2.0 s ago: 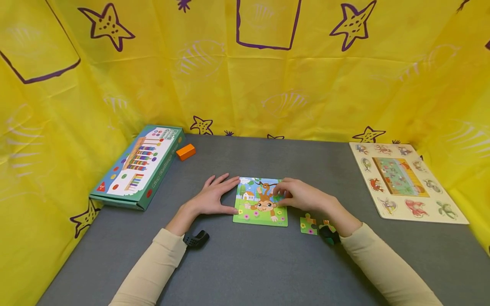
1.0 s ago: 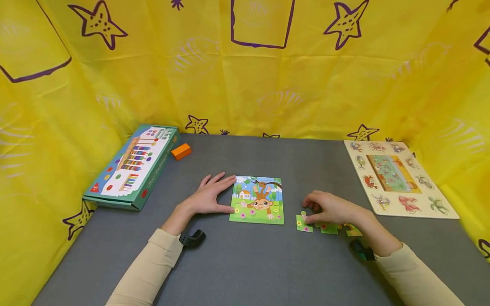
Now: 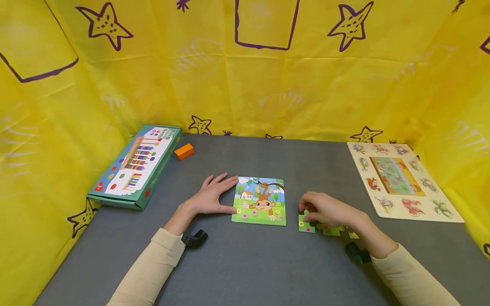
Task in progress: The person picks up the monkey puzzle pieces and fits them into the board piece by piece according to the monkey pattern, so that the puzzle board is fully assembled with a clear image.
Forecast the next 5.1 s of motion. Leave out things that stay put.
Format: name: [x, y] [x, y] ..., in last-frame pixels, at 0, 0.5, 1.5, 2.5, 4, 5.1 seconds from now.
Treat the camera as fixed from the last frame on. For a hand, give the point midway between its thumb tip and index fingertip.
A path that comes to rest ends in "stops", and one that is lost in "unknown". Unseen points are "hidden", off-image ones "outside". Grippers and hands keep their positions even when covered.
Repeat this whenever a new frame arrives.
green corner puzzle piece with yellow and pink flowers: [305, 224] [286, 216] [243, 205] [242, 211] stops
right hand: [301, 218] [284, 210] [242, 201] [242, 209] [296, 199] [329, 223]

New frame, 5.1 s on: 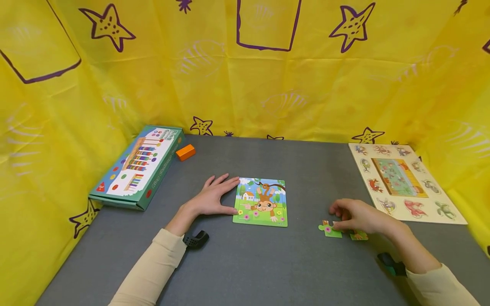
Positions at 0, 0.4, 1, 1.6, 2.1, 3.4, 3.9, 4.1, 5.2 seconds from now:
green edge puzzle piece with monkey face and pink flower: [332, 229] [332, 230] [316, 219] [283, 212] [266, 212] [261, 213] stops
right hand: [330, 224] [334, 232] [321, 216] [287, 208] [270, 208] [266, 216] [265, 217] [264, 217] [259, 214]

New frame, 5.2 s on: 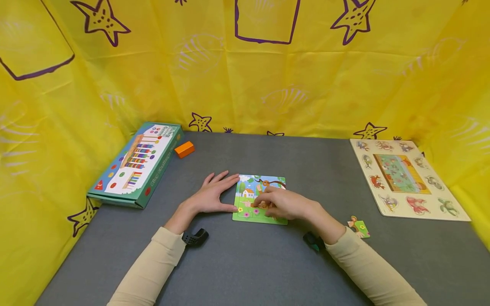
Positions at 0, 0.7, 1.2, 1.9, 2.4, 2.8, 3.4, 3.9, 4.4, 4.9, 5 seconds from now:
green corner puzzle piece with monkey arm and yellow flower: [360, 227] [360, 227] [360, 227] [360, 227] [360, 227] [359, 227] [359, 227] [346, 219] [310, 211] [289, 208] [286, 208]
right hand: [259, 212] [266, 212] [270, 212] [318, 207] [341, 218] [348, 227] [355, 229] [344, 213] [310, 205] [289, 203] [286, 202]

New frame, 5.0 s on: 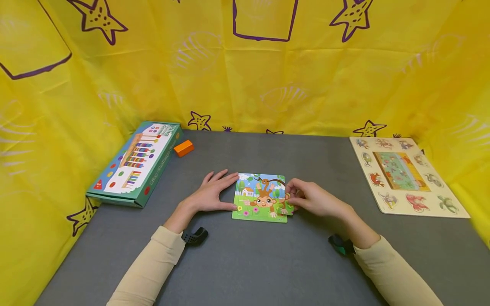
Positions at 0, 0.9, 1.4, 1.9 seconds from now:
right hand: [285, 201] [273, 205] [273, 212] unknown

